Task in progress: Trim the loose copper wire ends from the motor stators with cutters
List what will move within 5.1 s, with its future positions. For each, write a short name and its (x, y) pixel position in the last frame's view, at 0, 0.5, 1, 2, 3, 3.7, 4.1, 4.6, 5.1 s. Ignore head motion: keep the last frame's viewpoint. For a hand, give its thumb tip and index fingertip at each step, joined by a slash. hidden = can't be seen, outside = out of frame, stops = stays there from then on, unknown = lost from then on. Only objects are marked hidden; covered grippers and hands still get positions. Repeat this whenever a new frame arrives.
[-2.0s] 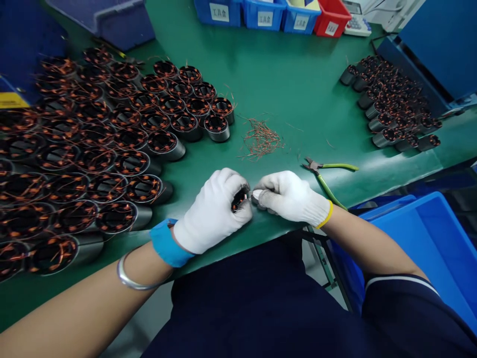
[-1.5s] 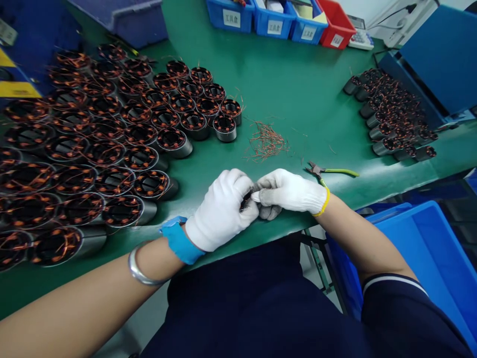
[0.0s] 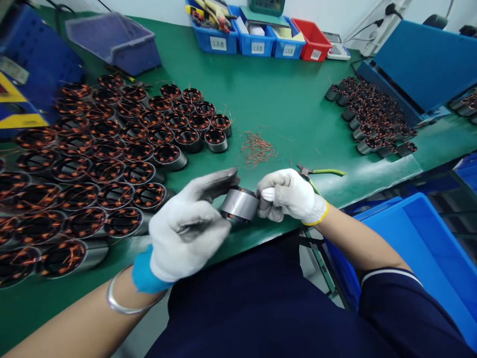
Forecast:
steel motor stator with copper windings: (240, 205) (240, 198) (238, 194) (229, 195) (229, 190) (227, 191) (228, 189) stops
green-handled wire cutters: (313, 176) (313, 176) (313, 176) (313, 176) (310, 182) (317, 181) (326, 168) (272, 204) (271, 202)
left hand: (233, 212)/(224, 225) (236, 179)/(241, 208) (243, 194)/(243, 191) (243, 199)/(230, 180) (236, 190)/(235, 189) (237, 191)/(237, 189) (238, 186)/(238, 188) (240, 183)/(242, 182) (241, 185)/(242, 184)
right hand: (260, 196)/(259, 199) (254, 207)/(259, 213) (255, 200)/(258, 205) (252, 212)/(249, 175) (314, 207)/(313, 175) (332, 196)/(331, 180) (323, 179)/(324, 151) (274, 227)/(260, 206) (270, 219)/(257, 204)

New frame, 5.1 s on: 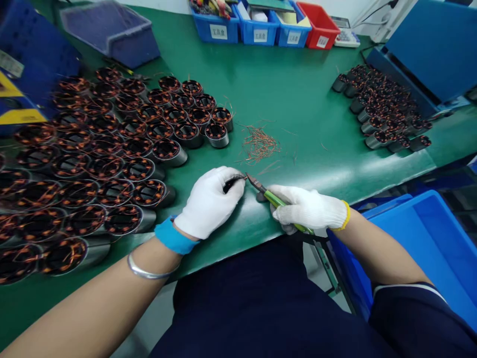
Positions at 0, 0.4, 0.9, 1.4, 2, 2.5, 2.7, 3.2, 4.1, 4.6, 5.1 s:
steel motor stator with copper windings: (231, 185) (227, 191) (251, 201) (253, 202) (256, 198) (256, 200) (256, 196) (259, 192) (262, 184) (258, 193) (267, 181)
green-handled wire cutters: (274, 200) (306, 177) (313, 177) stops
left hand: (243, 182)/(245, 181) (243, 196)/(226, 185) (257, 207)/(249, 191) (245, 197)/(242, 195) (238, 198)/(233, 200) (244, 200)/(240, 201) (232, 188)/(224, 191) (202, 157)/(205, 181) (234, 183)/(229, 192) (200, 164)/(200, 179) unknown
right hand: (273, 217)/(259, 202) (307, 193)/(316, 173) (253, 209)/(248, 184) (252, 209)/(250, 184) (256, 206)/(254, 181) (257, 206)/(255, 181) (258, 201)/(256, 178) (259, 200)/(257, 176) (263, 190)/(265, 169) (257, 204)/(259, 177) (267, 185)/(270, 165)

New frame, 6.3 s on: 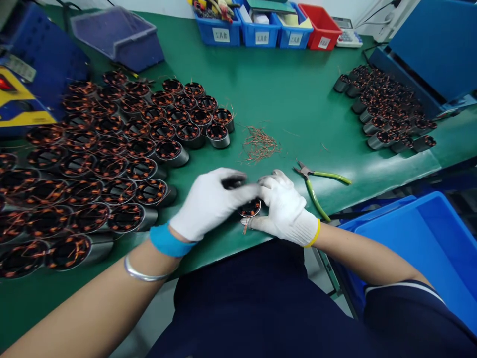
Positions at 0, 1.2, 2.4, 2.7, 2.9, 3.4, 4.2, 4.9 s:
steel motor stator with copper windings: (250, 206) (248, 205) (244, 208) (243, 209) (242, 208) (240, 208) (246, 209) (338, 147)
green-handled wire cutters: (314, 181) (315, 178) (274, 179) (277, 176) (274, 169) (266, 173) (319, 177) (319, 177)
steel motor stator with copper windings: (171, 153) (171, 153) (171, 153) (171, 153) (171, 153) (171, 153) (186, 157) (199, 160)
left hand: (247, 174)/(243, 180) (255, 194)/(239, 164) (252, 191)/(243, 163) stops
right hand: (243, 227)/(251, 195) (324, 205)/(338, 169) (294, 185)/(277, 166) (291, 179)/(279, 169) (289, 175)/(273, 155) (285, 171)/(271, 159) (245, 224)/(241, 209) (332, 148)/(334, 141)

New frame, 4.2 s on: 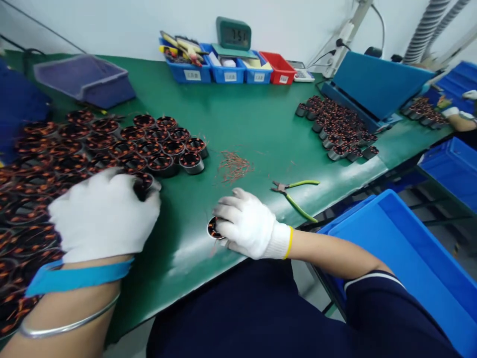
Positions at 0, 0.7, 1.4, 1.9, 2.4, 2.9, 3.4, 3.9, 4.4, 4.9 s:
steel motor stator with copper windings: (218, 229) (299, 163) (312, 154) stops
steel motor stator with copper windings: (156, 186) (171, 189) (219, 219) (218, 217) (217, 221) (217, 218) (219, 218) (221, 220) (220, 220) (224, 226)
right hand: (222, 244)/(218, 230) (298, 163)/(299, 157) (242, 217)/(228, 197) (227, 200)/(232, 200) (225, 200)/(230, 204) (243, 200)/(248, 200) (237, 205)/(238, 210) (252, 220)/(250, 220) (236, 223)/(234, 214) (249, 219)/(247, 221)

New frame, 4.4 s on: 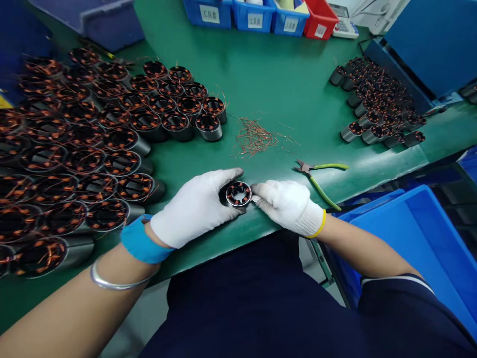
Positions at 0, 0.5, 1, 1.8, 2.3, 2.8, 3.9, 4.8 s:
steel motor stator with copper windings: (238, 195) (243, 203) (245, 203) (250, 202) (246, 204) (251, 218) (245, 211) (241, 212)
left hand: (246, 207)/(241, 172) (249, 203)/(254, 197) (249, 202)/(252, 197) (252, 203)/(254, 201) (251, 199)/(254, 200) (241, 224)/(220, 220) (264, 228)/(262, 203) (243, 188)/(259, 196)
right hand: (254, 200)/(251, 190) (270, 199)/(266, 200) (259, 199)/(263, 207) (249, 209)/(258, 212) (259, 203)/(263, 211) (270, 208)/(272, 222) (260, 211)/(268, 219) (269, 208)/(266, 191)

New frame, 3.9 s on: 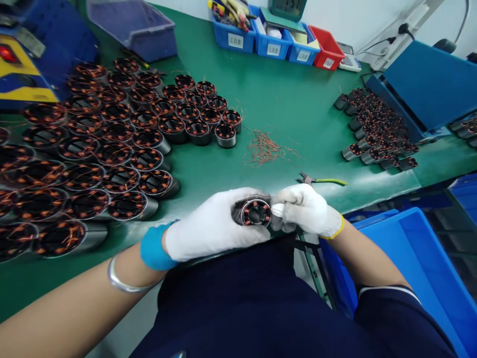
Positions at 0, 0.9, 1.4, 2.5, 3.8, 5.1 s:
green-handled wire cutters: (315, 182) (315, 182) (315, 182) (315, 182) hidden (304, 189)
steel motor stator with copper windings: (254, 214) (250, 215) (241, 207) (247, 202) (234, 178) (233, 191)
left hand: (271, 230)/(269, 208) (257, 192)/(266, 202) (247, 180)/(252, 201) (252, 206)/(252, 188) (249, 180)/(246, 184) (247, 201)/(233, 188)
right hand: (269, 215)/(273, 224) (275, 213)/(273, 197) (271, 211)/(261, 203) (276, 200)/(278, 202) unknown

